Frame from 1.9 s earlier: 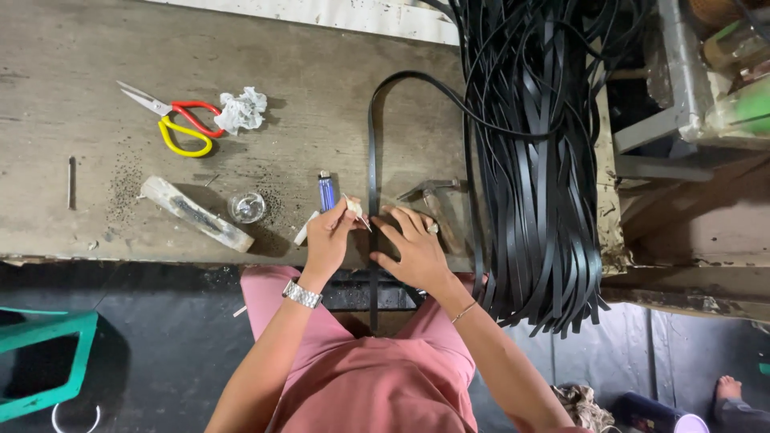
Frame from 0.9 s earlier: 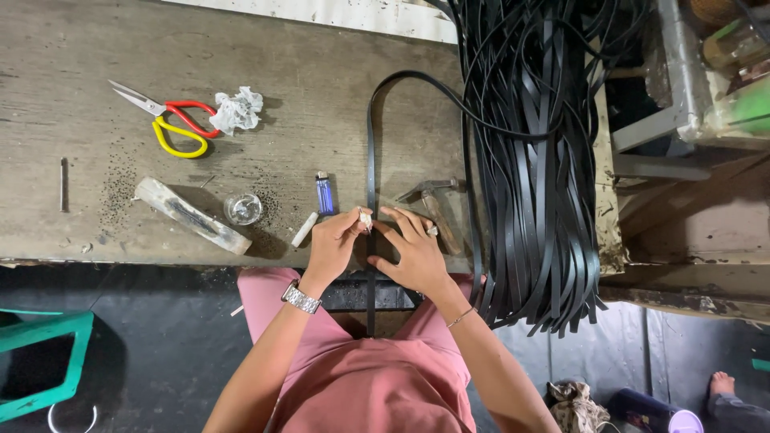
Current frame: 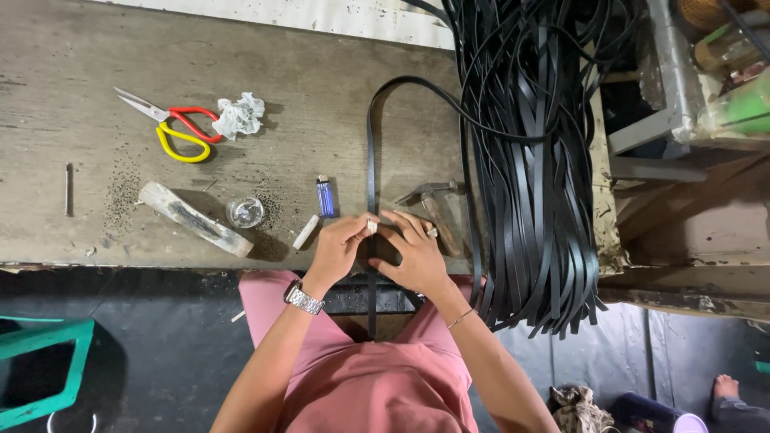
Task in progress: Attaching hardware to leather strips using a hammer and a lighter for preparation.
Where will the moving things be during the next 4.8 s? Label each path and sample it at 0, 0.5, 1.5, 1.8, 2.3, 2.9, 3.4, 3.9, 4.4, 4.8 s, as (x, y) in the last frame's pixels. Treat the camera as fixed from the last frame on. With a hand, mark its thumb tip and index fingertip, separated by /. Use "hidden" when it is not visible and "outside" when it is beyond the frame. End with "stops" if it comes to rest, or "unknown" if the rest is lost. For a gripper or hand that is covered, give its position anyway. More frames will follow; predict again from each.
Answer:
claw hammer with wooden handle: (437, 210) (440, 211) (416, 231) (438, 206) (430, 209) (430, 209) (430, 209) (430, 209) (430, 208) (424, 221)
thin metal punch with white wrapped end: (372, 227) (377, 233) (378, 234) (377, 236) (350, 211) (362, 219) (365, 218) (366, 219) (370, 224) (375, 226)
left hand: (372, 225)/(380, 219) (373, 231)/(385, 225) (370, 233)/(384, 230) (373, 234)/(386, 226) (342, 210)/(352, 202) (362, 218)/(366, 207) (362, 217)/(370, 209) (362, 217)/(372, 211) (372, 222)/(381, 215) (374, 224)/(378, 214)
right hand: (368, 260)/(374, 228) (432, 217)/(445, 204) (404, 244)/(419, 240) (432, 210)/(443, 196) (373, 254)/(373, 225) (370, 257)/(370, 225) (371, 257)/(371, 225) (372, 257)/(372, 225) (429, 223)/(443, 207) (416, 241)/(430, 245)

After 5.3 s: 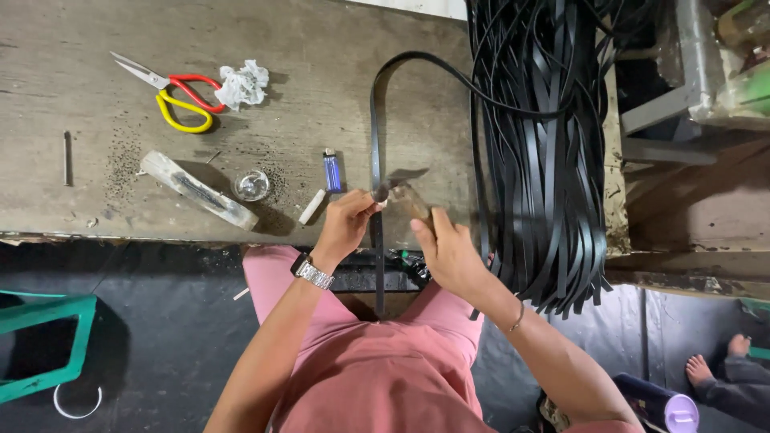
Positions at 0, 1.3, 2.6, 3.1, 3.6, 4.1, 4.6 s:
claw hammer with wooden handle: (413, 206) (450, 176) stops
thin metal punch with white wrapped end: (380, 206) (343, 260) (395, 268) (364, 262) (345, 260) (337, 252) (325, 255)
single long black leather strip: (374, 113) (374, 113) (392, 114) (360, 120) (342, 139) stops
left hand: (378, 203)/(386, 194) (343, 257)/(357, 261) (391, 272)/(401, 272) (363, 267)/(371, 264) (358, 264)/(346, 251) (324, 261)/(320, 257) (316, 256)/(310, 255)
right hand: (416, 228)/(429, 228) (404, 224)/(402, 198) (406, 216)/(398, 198) (383, 206)/(382, 193) (351, 249)/(347, 250) (360, 240)/(355, 241) (337, 258)/(330, 251)

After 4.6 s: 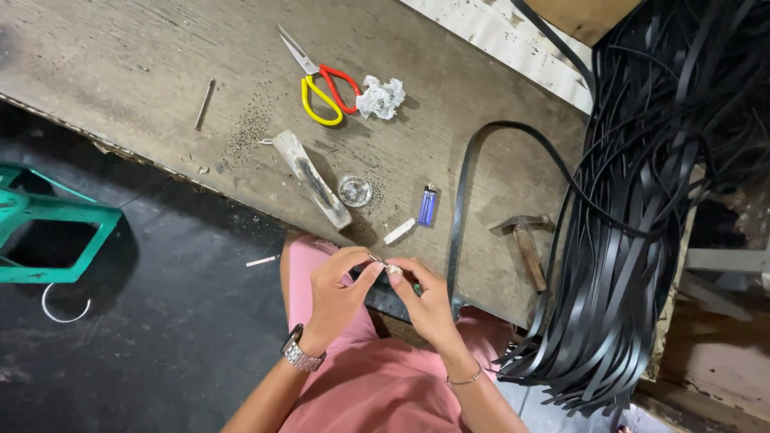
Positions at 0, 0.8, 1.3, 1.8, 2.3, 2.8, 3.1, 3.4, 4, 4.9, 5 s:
thin metal punch with white wrapped end: (385, 265) (374, 203) (379, 202) (363, 217) (362, 223) (358, 220) (358, 216) (358, 216) (351, 203) (346, 197) (356, 211)
left hand: (380, 263)/(375, 260) (287, 135)/(298, 142) (300, 137)/(301, 147) (301, 137)/(301, 152) (303, 137)/(303, 153) (304, 137)/(304, 154) stops
right hand: (394, 272)/(386, 261) (374, 210)/(374, 200) (378, 206)/(376, 198) (363, 221)/(360, 213) (374, 234)/(365, 226) (366, 230)/(359, 223) (363, 227)/(358, 218) (359, 229)/(356, 218) (357, 212)/(350, 205) (351, 210)/(349, 201) (360, 225)/(358, 218)

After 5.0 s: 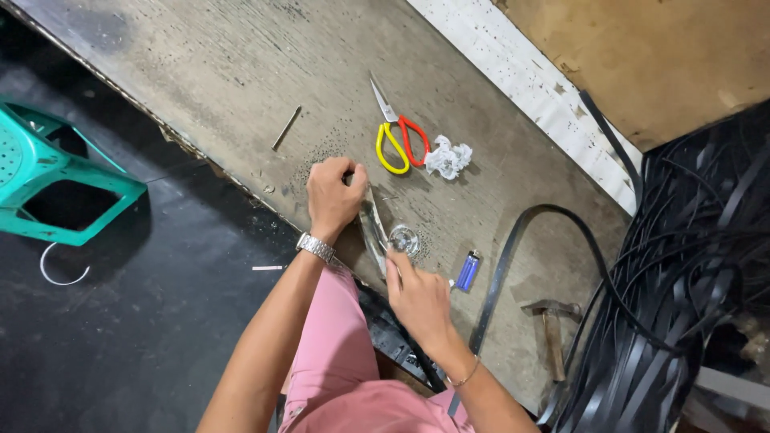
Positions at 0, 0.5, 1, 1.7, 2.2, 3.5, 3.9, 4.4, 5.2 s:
thin metal punch with white wrapped end: (387, 249) (382, 233) (385, 243) (386, 242) (389, 246) (389, 246) (388, 252) (381, 226) (382, 226)
right hand: (388, 264)/(387, 256) (382, 245)/(383, 238) (382, 257)/(383, 250) (385, 256)/(387, 247) (387, 259)/(389, 251) (388, 261)/(390, 252) (388, 266)/(389, 257) (383, 240)/(384, 234) (380, 239)/(382, 231)

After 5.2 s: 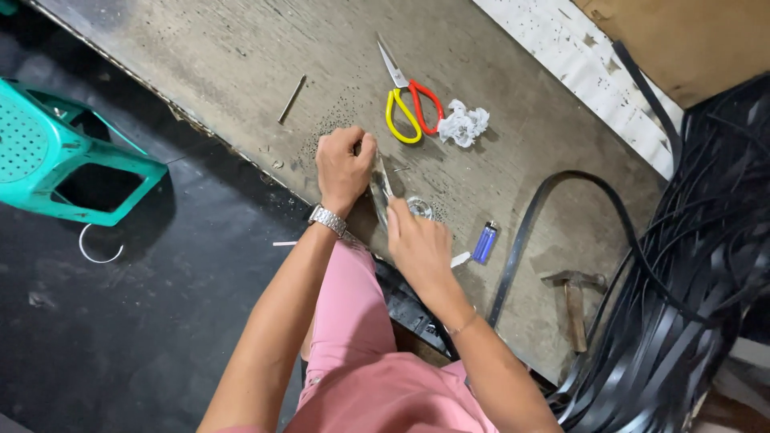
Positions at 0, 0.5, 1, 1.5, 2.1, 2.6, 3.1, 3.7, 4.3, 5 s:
thin metal punch with white wrapped end: (391, 198) (401, 223) (386, 197) (398, 224) (386, 204) (396, 224) (385, 197) (394, 218) (399, 223) (402, 222)
right hand: (389, 212)/(391, 204) (399, 239)/(403, 235) (386, 212)/(390, 208) (399, 242)/(400, 235) (384, 219)/(389, 213) (400, 242)/(402, 232) (387, 212)/(389, 206) (394, 231)/(400, 226) stops

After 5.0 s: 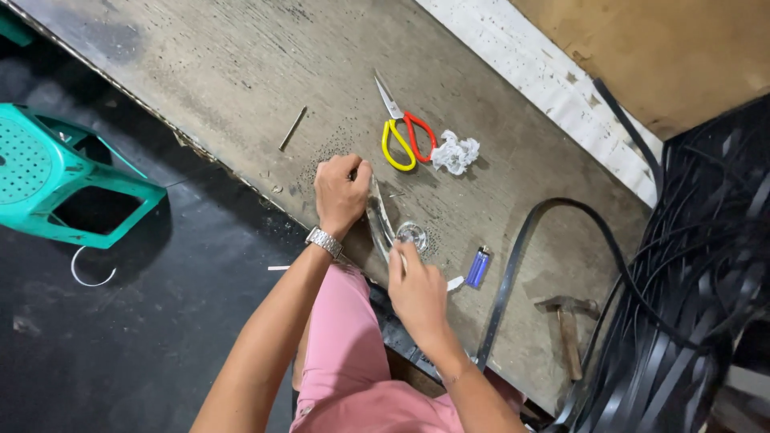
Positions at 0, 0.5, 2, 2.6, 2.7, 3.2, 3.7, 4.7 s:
thin metal punch with white wrapped end: (396, 242) (391, 230) (386, 218) (392, 225) (392, 227) (397, 234) (390, 219) (386, 221)
right hand: (391, 254)/(396, 251) (390, 245)/(390, 232) (388, 235)/(384, 220) (389, 236)/(392, 232) (392, 233)/(389, 235) (397, 240)/(394, 244) (391, 225)/(390, 225) (388, 240)/(387, 223)

